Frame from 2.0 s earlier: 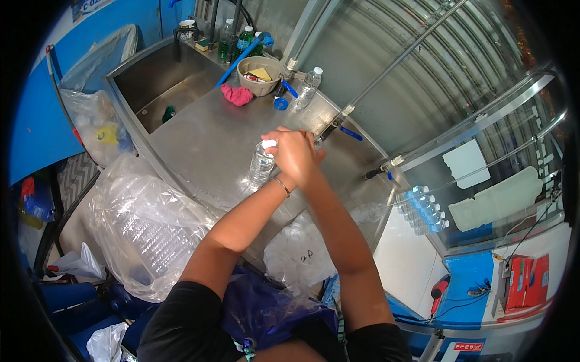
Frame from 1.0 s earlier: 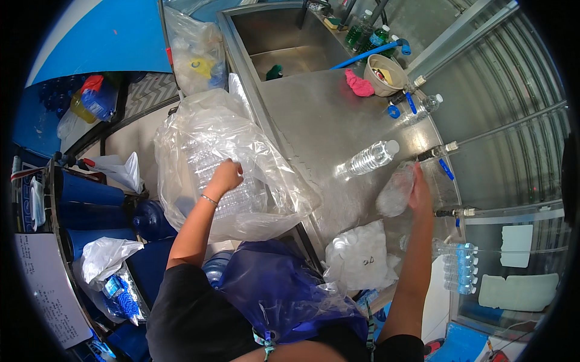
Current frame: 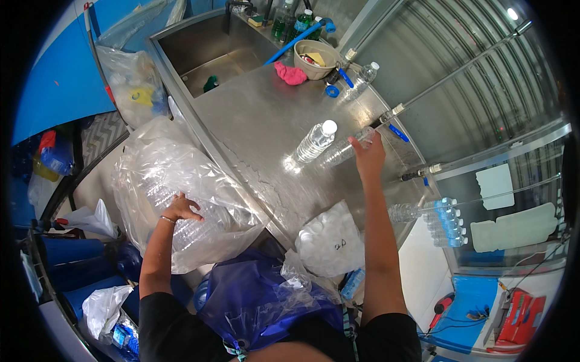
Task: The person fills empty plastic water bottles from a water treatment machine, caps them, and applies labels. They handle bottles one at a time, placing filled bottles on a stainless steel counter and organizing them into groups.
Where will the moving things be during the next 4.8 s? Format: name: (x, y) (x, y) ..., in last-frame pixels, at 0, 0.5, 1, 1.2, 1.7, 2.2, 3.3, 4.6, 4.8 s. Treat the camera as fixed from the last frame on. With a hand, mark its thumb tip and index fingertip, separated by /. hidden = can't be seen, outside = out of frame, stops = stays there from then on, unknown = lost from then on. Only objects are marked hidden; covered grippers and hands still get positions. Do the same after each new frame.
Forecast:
filled clear water bottle with white cap: (314, 143) (314, 143) (311, 142) (326, 134) (346, 214) (375, 206) (392, 168) stops
clear plastic water bottle: (404, 213) (404, 213) (404, 213) (404, 213) (404, 213) (404, 213) (404, 213) (367, 219) (372, 219)
clear plastic bottle: hidden (215, 222) (301, 196) (301, 196) (301, 196) (301, 196) (301, 196) (345, 192) (391, 188)
empty clear plastic bottle: hidden (216, 205) (319, 172) stops
plastic bag of white caps: (331, 242) (331, 242) (331, 242) (331, 242) (331, 242) (331, 242) (331, 247) (375, 250) (375, 250)
left hand: (202, 223)/(198, 211) (196, 237)/(197, 213) (314, 158)/(305, 137) (321, 152)/(319, 130) (338, 223)/(353, 215) (352, 212)/(364, 187) (363, 216)/(364, 208) (325, 197)/(331, 178) (376, 199)/(390, 174)
right hand: (348, 139)/(368, 131) (341, 142)/(369, 129) (318, 135)/(322, 121) (342, 125)/(348, 113) (396, 181)/(385, 180) (397, 208)/(390, 207) (357, 253)/(366, 240) (383, 211)/(380, 203) (385, 215)/(382, 206)

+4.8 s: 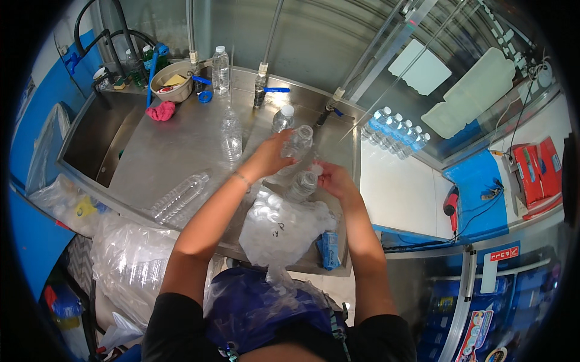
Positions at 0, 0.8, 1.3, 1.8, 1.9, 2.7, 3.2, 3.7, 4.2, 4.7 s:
clear plastic water bottle: (304, 183) (301, 187) (274, 164) (275, 166) (274, 166) (301, 167) (285, 212) (280, 221) (301, 160) (289, 163)
clear plastic bottle: (295, 146) (325, 164) (316, 168) (345, 186) (332, 182) (325, 171) (319, 163) stops
white bottle cap: (316, 169) (310, 180) (281, 152) (281, 154) (281, 154) (314, 149) (313, 149) (313, 148) (313, 148) (298, 148)
left hand: (292, 164)/(291, 133) (293, 206)/(299, 175) (278, 183)/(270, 156) (278, 185)/(270, 157) (279, 185)/(271, 156) (297, 189)/(289, 160) (295, 222)/(304, 201) (285, 235)/(307, 221) (301, 183)/(290, 151) (295, 217)/(292, 200)
right hand: (320, 169)/(313, 163) (311, 174)/(325, 153) (327, 157)/(334, 142) (344, 161)/(325, 170) (346, 161)/(334, 164) (320, 153)/(314, 143) (328, 160)/(325, 162) (332, 174)/(328, 176) (341, 208)/(342, 203) (336, 234)/(339, 225)

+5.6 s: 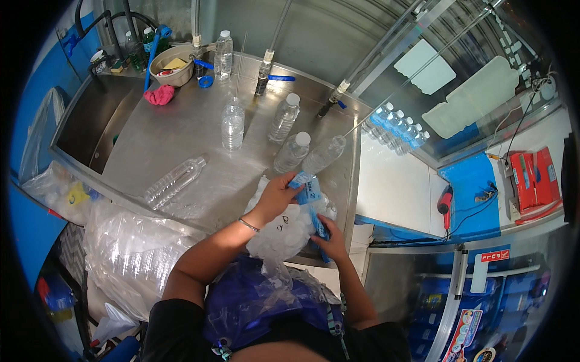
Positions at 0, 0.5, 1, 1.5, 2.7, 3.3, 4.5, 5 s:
white bottle cap: (303, 138) (303, 138) (301, 139) (299, 139) (392, 130) stops
blue label sleeve: (304, 186) (313, 188) (297, 140) (292, 156) (291, 155) (291, 155) (288, 152) (289, 148)
blue label sleeve: hidden hidden hidden hidden (362, 210) (295, 121) (278, 118) (278, 118)
stack of blue labels: (320, 228) (321, 241) (321, 241) (320, 239) (326, 247) (322, 243) stops
left hand: (304, 188)/(309, 182) (308, 197)/(307, 192) (304, 152)/(301, 116) (290, 171)/(282, 148) (322, 231)/(325, 227) (288, 138)/(276, 118) (298, 168)/(288, 138) (299, 163)/(285, 134)
right hand: (312, 235)/(319, 216) (320, 188)/(320, 183) (308, 147)/(304, 139) (321, 235)/(328, 228) (366, 205)/(376, 194) (305, 119)/(308, 115) (293, 134)/(299, 121) (291, 118)/(303, 101)

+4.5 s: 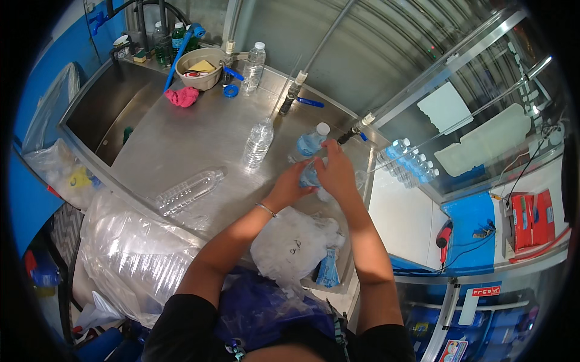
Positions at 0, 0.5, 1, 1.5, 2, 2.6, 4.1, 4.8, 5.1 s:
filled clear water bottle with white cap: (308, 144) (308, 144) (300, 146) (392, 200) (389, 155) (395, 154) stops
clear plastic water bottle: (312, 174) (312, 170) (309, 172) (396, 223) (388, 170) (392, 174) stops
plastic bag of white caps: (292, 246) (292, 246) (292, 246) (292, 246) (292, 246) (303, 238) (288, 230) stops
blue label sleeve: (311, 176) (311, 171) (312, 171) (405, 219) (392, 170) stops
blue label sleeve: (308, 145) (308, 145) (301, 146) (398, 199) (393, 155) (397, 153) stops
left hand: (316, 191)/(310, 160) (317, 186)/(307, 156) (279, 202)/(283, 181) (235, 217)/(240, 203) (257, 232)/(262, 218) (288, 238)/(295, 229) (297, 264)/(306, 247) (326, 269)/(324, 267) (327, 266)/(326, 265)
right hand: (317, 159)/(325, 146) (317, 142)/(331, 127) (306, 141)/(319, 133) (410, 191)/(417, 186) (403, 146)/(410, 152) (346, 217)/(345, 212) (336, 237)/(343, 226) (322, 279)/(323, 276) (325, 291)/(326, 291)

